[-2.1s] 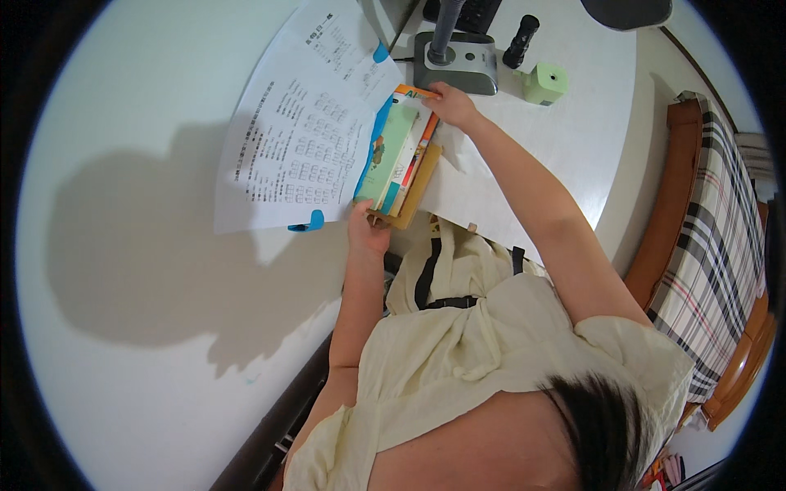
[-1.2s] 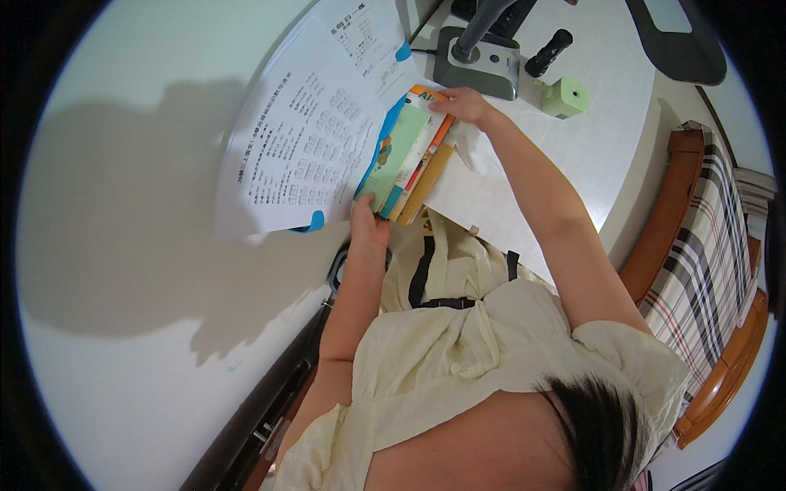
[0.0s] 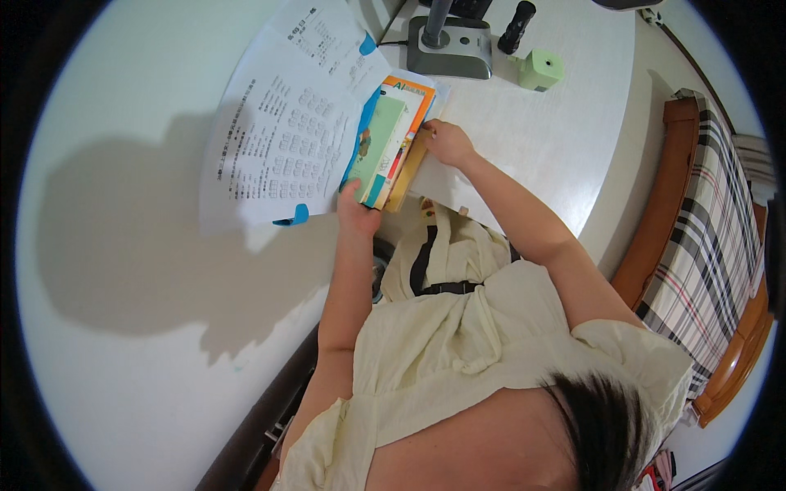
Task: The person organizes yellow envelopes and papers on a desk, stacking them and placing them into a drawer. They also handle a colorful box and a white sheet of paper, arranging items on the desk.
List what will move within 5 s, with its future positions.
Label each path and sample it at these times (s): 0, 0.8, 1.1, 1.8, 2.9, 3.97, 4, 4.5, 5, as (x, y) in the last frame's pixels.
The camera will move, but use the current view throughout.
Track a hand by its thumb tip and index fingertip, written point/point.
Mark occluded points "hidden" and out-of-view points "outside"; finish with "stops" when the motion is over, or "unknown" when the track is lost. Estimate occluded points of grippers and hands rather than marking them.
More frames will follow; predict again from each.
yellow exercise book: (407, 169) (406, 171) (411, 154) (463, 174) (452, 159) (401, 124) (395, 122) (430, 127) (435, 143)
white printed worksheets: (291, 123) (291, 123) (291, 123) (291, 123) (297, 122) (296, 107) (290, 120) (286, 129) (283, 125)
white wet wipe: (452, 180) (436, 190) (444, 191) (494, 206) (490, 206) (465, 177) (459, 173) (471, 187) (470, 194)
left hand: (358, 178)/(368, 164) (397, 200)/(371, 183) (400, 167)/(395, 130) (400, 167)/(388, 128) (327, 190)/(306, 182) (286, 199)/(250, 195) (285, 197)/(250, 192) (278, 181)/(262, 171) (278, 183)/(258, 172)
right hand: (425, 137)/(427, 127) (411, 154)/(415, 161) (408, 155)/(412, 164) (490, 170)/(488, 162) (489, 157)/(482, 155) (457, 122)/(444, 121) (451, 117)/(438, 116) (476, 129)/(467, 129) (473, 144)/(467, 143)

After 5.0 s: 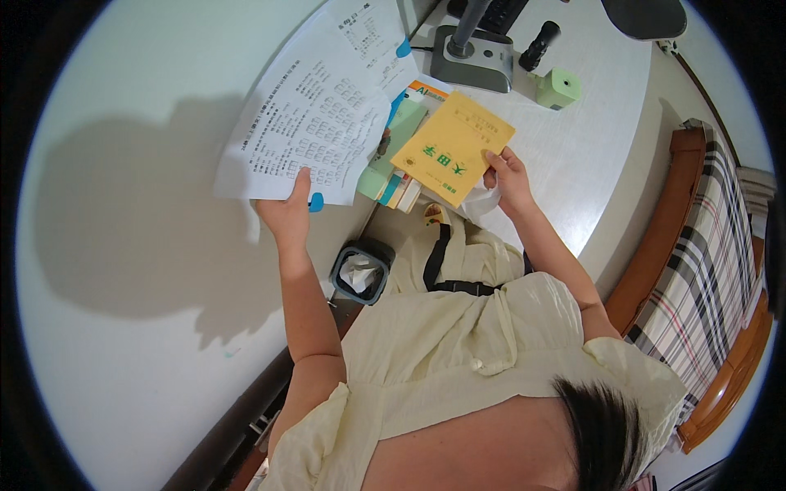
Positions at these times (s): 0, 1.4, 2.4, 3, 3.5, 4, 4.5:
yellow exercise book: (453, 149) (386, 146) stops
white printed worksheets: (317, 113) (285, 117) (304, 109) (332, 99) stops
white wet wipe: (481, 200) (425, 195) (459, 190) (518, 205) (548, 154) (574, 141) (590, 166)
left hand: (302, 169)/(284, 156) (254, 177)/(227, 168) (291, 167)/(267, 150) (293, 184)/(251, 169) (282, 237)/(247, 235) (392, 228)/(376, 209) (453, 185)/(446, 158)
right hand: (488, 154)/(483, 151) (406, 139)/(410, 140) (461, 138)/(455, 146) (550, 168)/(541, 169) (525, 165)/(545, 149) (559, 146)/(577, 136) (576, 175)/(589, 159)

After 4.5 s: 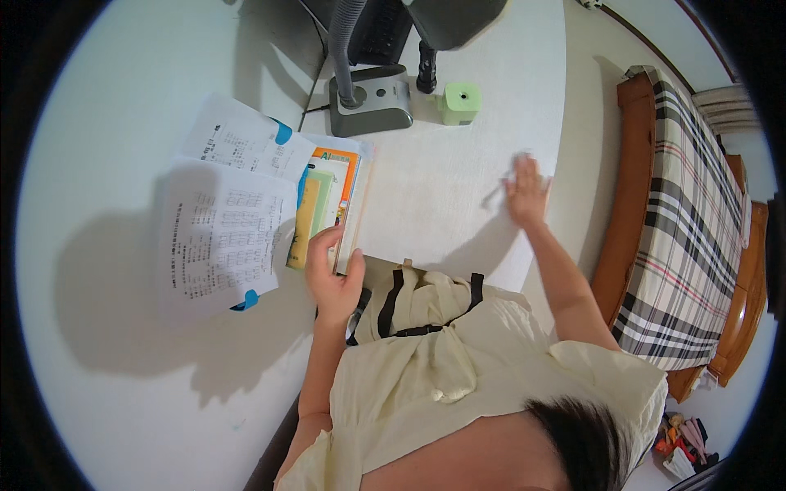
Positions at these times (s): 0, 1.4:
white wet wipe: (521, 166) (446, 143)
green pencil sharpener: (461, 103) (339, 105)
left hand: (357, 253)/(340, 232) (320, 119)/(330, 85)
right hand: (508, 181)/(519, 159) (437, 167)/(437, 140)

